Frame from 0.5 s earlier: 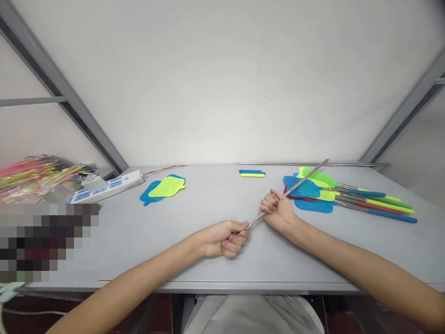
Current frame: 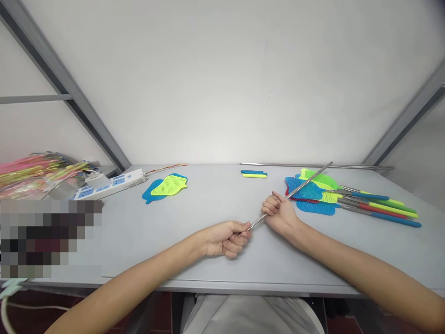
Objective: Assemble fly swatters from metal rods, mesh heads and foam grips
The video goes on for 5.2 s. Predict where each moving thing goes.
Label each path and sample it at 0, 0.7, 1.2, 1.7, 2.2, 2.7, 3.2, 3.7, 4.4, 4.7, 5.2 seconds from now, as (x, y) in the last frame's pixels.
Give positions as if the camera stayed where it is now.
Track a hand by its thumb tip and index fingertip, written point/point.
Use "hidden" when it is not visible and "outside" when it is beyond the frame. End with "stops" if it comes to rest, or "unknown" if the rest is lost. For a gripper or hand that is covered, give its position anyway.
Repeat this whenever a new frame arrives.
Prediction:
thin metal rod: (288, 197) (288, 197) (288, 197) (289, 198) (289, 197) (294, 174) (305, 196) (300, 202) (292, 198) (291, 199) (293, 206)
left hand: (250, 225)/(243, 236) (251, 225)/(242, 236) (252, 225)/(243, 236) (252, 225)/(243, 237) (252, 225)/(243, 236) (240, 207)/(233, 222) (232, 207)/(234, 213) (241, 210)/(235, 212) (246, 203)/(238, 210) (245, 206)/(239, 212) (245, 213)/(238, 220)
right hand: (272, 194)/(280, 204) (271, 194)/(279, 205) (270, 195)/(279, 206) (270, 196)/(278, 207) (269, 195)/(278, 206) (262, 180)/(254, 195) (264, 190)/(257, 194) (253, 205)/(256, 216) (255, 196)/(264, 212) (255, 196)/(259, 211) (252, 207)/(260, 220)

